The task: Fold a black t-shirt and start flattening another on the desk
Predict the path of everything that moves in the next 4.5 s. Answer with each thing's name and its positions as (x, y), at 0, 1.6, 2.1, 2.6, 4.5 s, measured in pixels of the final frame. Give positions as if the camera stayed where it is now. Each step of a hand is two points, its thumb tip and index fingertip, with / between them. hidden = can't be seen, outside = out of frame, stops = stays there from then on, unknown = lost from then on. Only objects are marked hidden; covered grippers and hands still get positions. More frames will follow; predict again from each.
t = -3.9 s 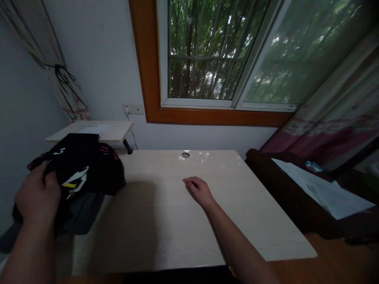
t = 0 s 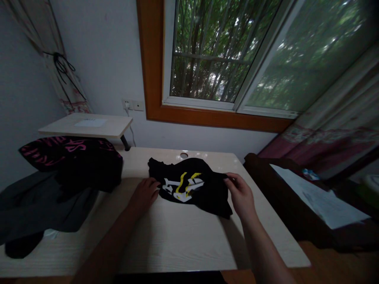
black t-shirt with white and yellow print: (192, 185) (185, 176) (184, 180) (186, 183) (216, 193)
left hand: (157, 191)/(161, 184) (134, 163)/(135, 159) (149, 166)/(146, 160) (146, 184)/(143, 172) (188, 188)/(191, 173)
right hand: (225, 179)/(224, 176) (211, 150)/(210, 149) (222, 153)/(225, 154) (211, 182)/(215, 174) (235, 167)/(233, 166)

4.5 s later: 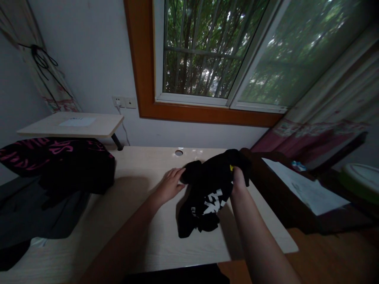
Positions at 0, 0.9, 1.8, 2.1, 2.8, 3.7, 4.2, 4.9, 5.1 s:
black t-shirt with white and yellow print: (210, 189) (175, 200) (176, 190) (174, 192) (167, 175) (164, 174) (167, 182) (166, 191) (157, 202)
right hand: (228, 162)/(226, 161) (188, 181)/(188, 186) (205, 174)/(211, 167) (191, 197)/(190, 181) (182, 177)/(184, 173) (171, 202)/(166, 193) (188, 184)/(185, 180) (201, 181)/(202, 173) (201, 185)/(199, 181)

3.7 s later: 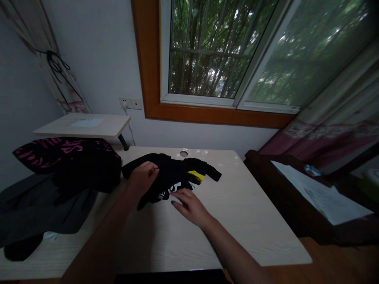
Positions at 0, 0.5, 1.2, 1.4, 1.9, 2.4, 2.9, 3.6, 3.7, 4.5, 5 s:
black t-shirt with white and yellow print: (169, 175) (172, 184) (170, 192) (162, 203) (159, 210) (160, 209) (165, 200) (164, 191) (164, 191) (164, 191) (169, 188)
left hand: (157, 170)/(157, 172) (180, 220)/(181, 223) (142, 204)/(146, 200) (128, 232)/(130, 228) (147, 193)/(150, 191) (142, 182)/(144, 176) (145, 172)/(145, 167) (147, 163)/(146, 157) (147, 162)/(145, 157) (152, 181)/(149, 172) (136, 194)/(138, 184)
right hand: (175, 204)/(170, 194) (193, 186)/(190, 182) (206, 183)/(208, 175) (206, 187)/(204, 183) (189, 202)/(187, 195) (196, 187)/(193, 186) (198, 170)/(196, 168) (191, 164)/(191, 159) (190, 163)/(191, 158) (185, 205)/(183, 190) (223, 207)/(221, 209)

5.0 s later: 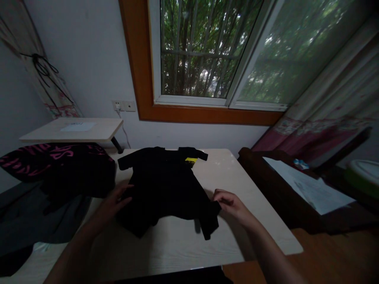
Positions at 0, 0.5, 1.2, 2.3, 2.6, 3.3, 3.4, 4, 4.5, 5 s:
black t-shirt with white and yellow print: (164, 189) (166, 216) (167, 220) (166, 215) (168, 213) (170, 211) (169, 212) (169, 215) (173, 219) (172, 221)
left hand: (131, 197)/(133, 187) (127, 201)/(130, 196) (122, 225)/(134, 212) (136, 158)/(136, 160) (139, 155)/(140, 152) (137, 190)/(137, 183) (131, 191)/(130, 182) (120, 211)/(122, 213) (135, 192)/(138, 193) (150, 173)/(157, 167)
right hand: (217, 204)/(216, 207) (201, 189)/(200, 184) (209, 216)/(207, 216) (216, 164)/(215, 162) (213, 159)/(213, 159) (203, 188)/(203, 183) (207, 188)/(208, 181) (214, 205)/(206, 202) (207, 184)/(204, 183) (187, 172)/(180, 169)

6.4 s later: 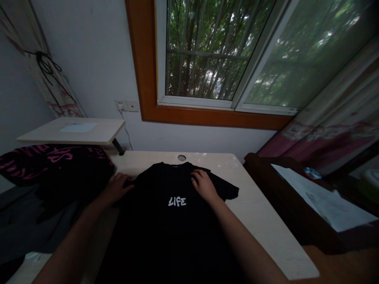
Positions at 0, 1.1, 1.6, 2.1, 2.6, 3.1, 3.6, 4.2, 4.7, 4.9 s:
left hand: (133, 185)/(132, 180) (132, 175)/(130, 176) (123, 171)/(123, 173) (128, 168)/(128, 168) (166, 179)/(165, 170) (163, 173)/(166, 169) (164, 169)/(165, 162) (159, 171)/(161, 166) (155, 178)/(157, 170) (155, 178)/(157, 170)
right hand: (193, 179)/(191, 175) (219, 180)/(225, 184) (223, 175)/(227, 179) (220, 171)/(221, 172) (179, 182)/(181, 172) (182, 172)/(181, 168) (183, 170)/(183, 165) (230, 178)/(229, 178) (225, 195)/(228, 185) (226, 199)/(227, 188)

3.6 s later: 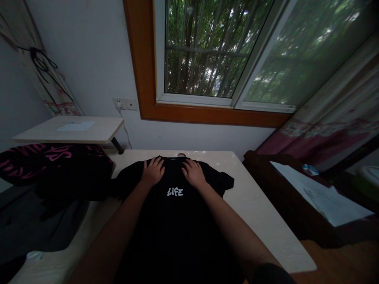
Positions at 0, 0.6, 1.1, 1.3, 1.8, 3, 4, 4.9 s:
left hand: (164, 168)/(165, 161) (159, 169)/(161, 165) (155, 177)/(157, 169) (155, 177)/(157, 169) (155, 177)/(157, 169) (162, 172)/(159, 163) (154, 171)/(157, 165) (159, 167)/(158, 162)
right hand: (183, 169)/(183, 163) (230, 176)/(229, 176) (225, 193)/(228, 183) (226, 197)/(227, 185) (228, 180)/(231, 176) (185, 173)/(188, 165) (200, 170)/(203, 163) (186, 168)/(187, 161)

